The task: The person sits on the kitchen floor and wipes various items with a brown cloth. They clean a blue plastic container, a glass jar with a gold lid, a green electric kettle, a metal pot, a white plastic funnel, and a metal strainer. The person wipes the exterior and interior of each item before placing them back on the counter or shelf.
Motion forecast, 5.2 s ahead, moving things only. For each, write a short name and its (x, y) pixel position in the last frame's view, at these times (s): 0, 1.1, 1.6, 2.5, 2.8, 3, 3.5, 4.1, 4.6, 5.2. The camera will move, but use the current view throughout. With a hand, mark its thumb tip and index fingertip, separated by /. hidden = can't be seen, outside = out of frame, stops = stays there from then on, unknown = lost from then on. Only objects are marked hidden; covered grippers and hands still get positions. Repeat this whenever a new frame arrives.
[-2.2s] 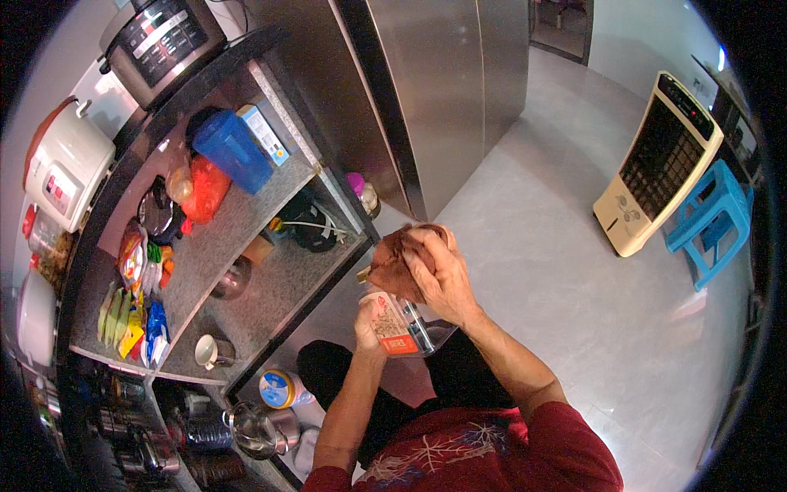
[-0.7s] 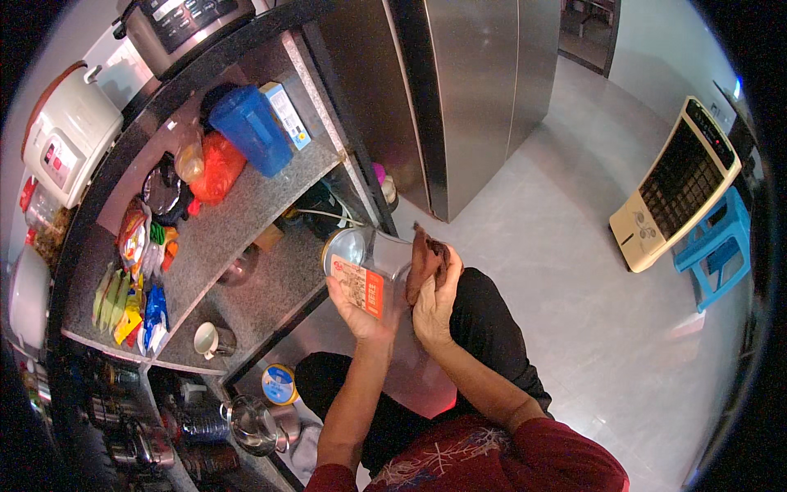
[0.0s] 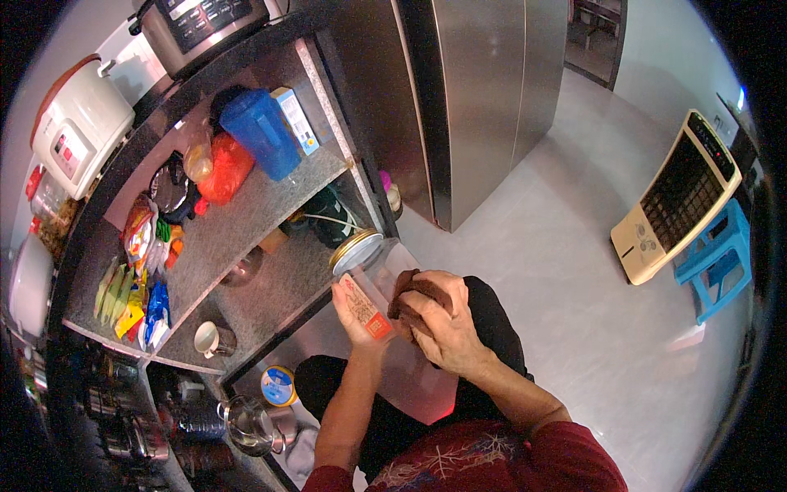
clear jar with gold lid and orange label: (379, 285) (419, 288) (423, 301) (439, 312) (445, 328) (448, 350) (478, 345) (407, 288) (416, 301) (413, 292)
brown cloth: (416, 298) (457, 267) (450, 292) (483, 291) (465, 314) (447, 323) (495, 301) (443, 322) (465, 289) (454, 304)
left hand: (329, 284)/(358, 254) (372, 278)/(374, 258) (436, 321)/(394, 260) (451, 348)/(421, 276) (463, 366)/(440, 278) (472, 372)/(447, 285) (474, 375)/(456, 296) (409, 317)/(393, 279) (391, 313)/(394, 275) (422, 308)/(384, 269)
right hand: (416, 317)/(411, 292) (452, 265)/(452, 250) (442, 282)/(451, 272) (479, 293)/(482, 276) (462, 329)/(453, 305) (446, 347)/(435, 325) (471, 283)/(462, 280) (443, 311)/(452, 288) (456, 290)/(453, 269) (443, 302)/(452, 278)

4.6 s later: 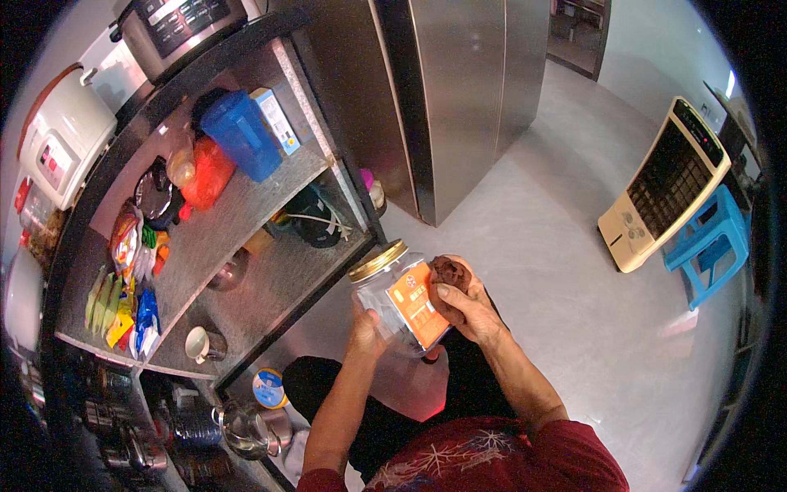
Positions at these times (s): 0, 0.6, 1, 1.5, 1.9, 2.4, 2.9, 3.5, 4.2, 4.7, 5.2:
clear jar with gold lid and orange label: (401, 298) (397, 289) (403, 303) (363, 274) (352, 276) (362, 279) (364, 275) (395, 283) (440, 316) (462, 319) (450, 333)
brown cloth: (449, 284) (438, 299) (434, 251) (412, 311) (391, 301) (403, 274) (393, 304) (421, 262) (434, 288) (472, 273) (446, 307)
left hand: (376, 311)/(377, 273) (406, 305)/(367, 267) (378, 322)/(386, 274) (317, 292)/(368, 262) (314, 295)/(338, 267) (341, 287)/(374, 265) (336, 286)/(372, 272) (398, 294)/(384, 272) (463, 331)/(415, 273) (467, 343)/(448, 291) (465, 347)/(432, 287)
right hand: (439, 285)/(436, 264) (427, 297)/(435, 274) (430, 239)/(422, 233) (422, 288)/(413, 276) (391, 299)/(409, 272) (404, 288)/(409, 252) (396, 319)/(396, 285) (435, 266)/(419, 240) (440, 300)/(432, 278) (469, 272)/(457, 270) (454, 327)/(440, 304)

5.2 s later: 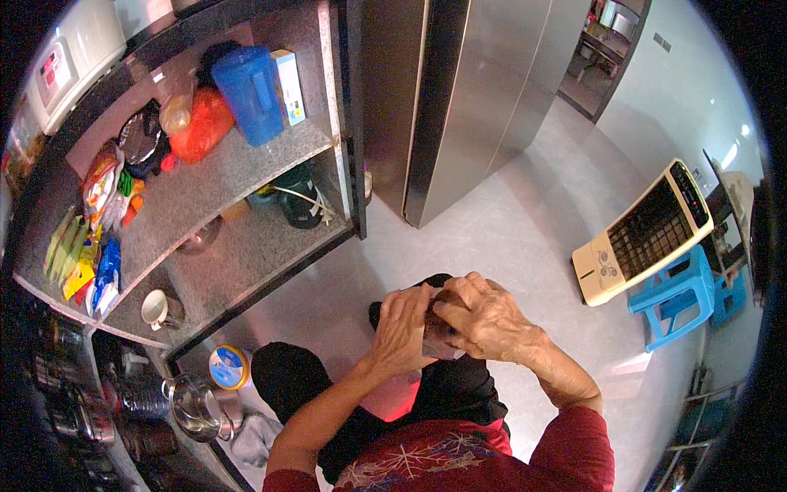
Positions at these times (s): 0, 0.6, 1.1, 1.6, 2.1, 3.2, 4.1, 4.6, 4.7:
clear jar with gold lid and orange label: (438, 335) (438, 304) (372, 274) (355, 262) (302, 193) (296, 115) stops
brown cloth: (445, 309) (471, 258) (419, 281) (402, 288) (364, 268) (344, 276) (333, 276) stops
left hand: (448, 351)/(429, 286) (439, 336)/(404, 270) (352, 289)/(360, 268) (315, 273)/(349, 254) (297, 208)/(283, 196) (310, 136)/(264, 126) (279, 151)/(244, 138) (282, 226)/(276, 223) (286, 215)/(278, 215)
right hand: (449, 330)/(440, 305) (470, 256)/(454, 246) (425, 275)/(423, 257) (407, 262)/(387, 260) (360, 259)/(351, 259) (341, 272)/(340, 263) (330, 274)/(325, 262) (332, 275)/(330, 267) (334, 275)/(333, 268)

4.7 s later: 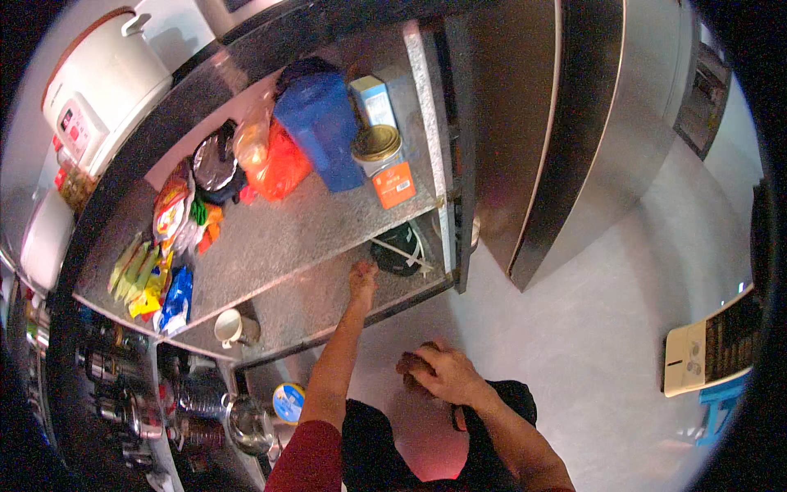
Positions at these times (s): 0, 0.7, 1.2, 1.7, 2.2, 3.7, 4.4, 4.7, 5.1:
brown cloth: (417, 370) (418, 377) (462, 332) (447, 363) (445, 414) (474, 435) (517, 475) (517, 469) outside
dark green electric kettle with white cord: (398, 250) (401, 248) (404, 314) (415, 413) (435, 427) (419, 458) (434, 442) (456, 461) outside
left hand: (376, 266)/(368, 261) (391, 250)/(386, 256) (381, 310)/(374, 318) (425, 397)/(412, 389) (449, 424)/(427, 409) (347, 413)/(334, 383) (334, 398)/(358, 345) (360, 405)/(388, 357) (422, 465)/(425, 415)
right hand: (413, 370)/(414, 357) (412, 377)/(415, 362) (465, 330)/(471, 312) (452, 371)/(453, 346) (432, 442)/(421, 421) (477, 443)/(496, 410) (517, 479)/(537, 456) (504, 468)/(533, 444) outside/(590, 472)

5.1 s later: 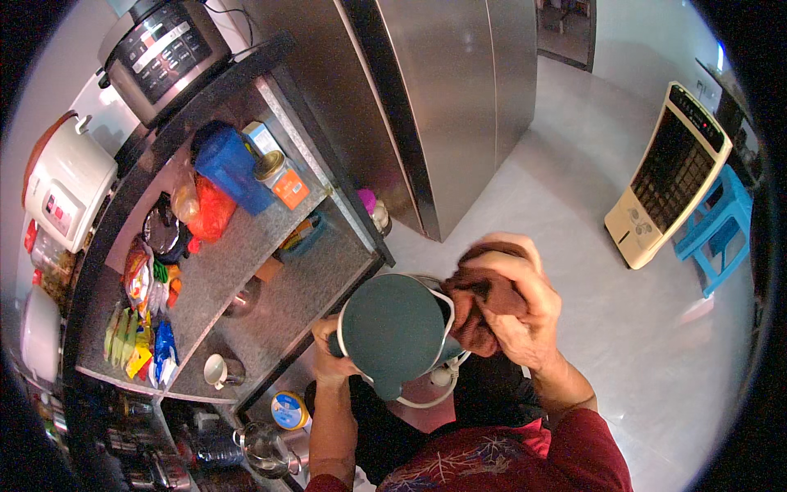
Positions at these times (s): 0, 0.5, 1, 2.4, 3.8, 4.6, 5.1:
brown cloth: (484, 299) (451, 368) (431, 358) (482, 309) (413, 352) (492, 370) (468, 310)
dark green electric kettle with white cord: (396, 330) (404, 316) (390, 298) (387, 356) (473, 380) (466, 371) (475, 379)
left hand: (370, 360)/(355, 320) (371, 349)/(364, 319) (344, 327)/(333, 299) (321, 365)/(319, 361) (455, 467)/(433, 439) (451, 466)/(427, 442) (447, 462)/(416, 436)
right hand: (472, 315)/(470, 276) (433, 389)/(428, 372) (434, 368)/(421, 370) (482, 314)/(471, 294) (425, 364)/(433, 358) (539, 382)/(503, 403) (482, 325)/(458, 324)

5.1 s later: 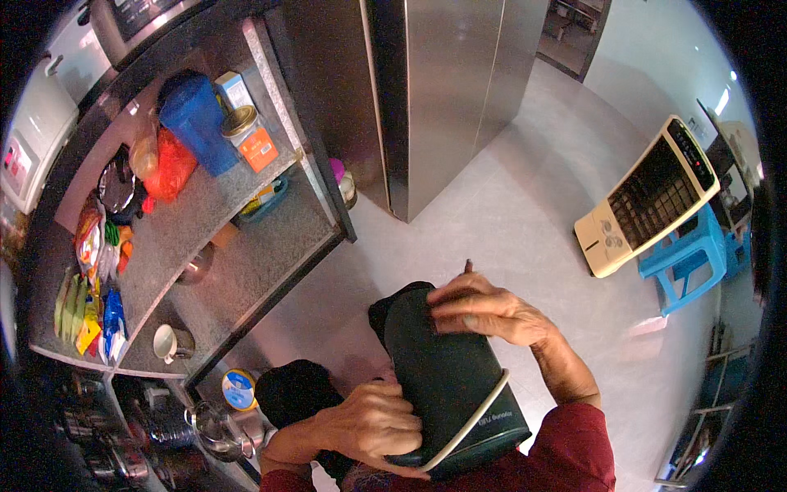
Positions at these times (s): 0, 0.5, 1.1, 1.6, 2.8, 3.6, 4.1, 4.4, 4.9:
brown cloth: (450, 307) (518, 287) (483, 323) (430, 349) (446, 310) (417, 321) (424, 330) (382, 326) (365, 412)
dark green electric kettle with white cord: (453, 381) (458, 366) (433, 302) (421, 274) (415, 262) (395, 265) (346, 302) (313, 325) (278, 308)
left hand: (423, 466)/(390, 441) (434, 423)/(408, 391) (432, 340)/(420, 329) (356, 316)/(402, 304) (365, 300)/(400, 290) (340, 306)/(377, 300) (240, 319)/(271, 324) (208, 371)/(249, 371) (222, 329)/(241, 336)
right hand: (464, 325)/(438, 321) (519, 287)/(498, 283) (484, 357)/(465, 325) (406, 377)/(393, 353) (428, 324)/(446, 297) (404, 344)/(390, 319) (431, 328)/(429, 301) (389, 318)/(377, 303) (361, 406)/(357, 409)

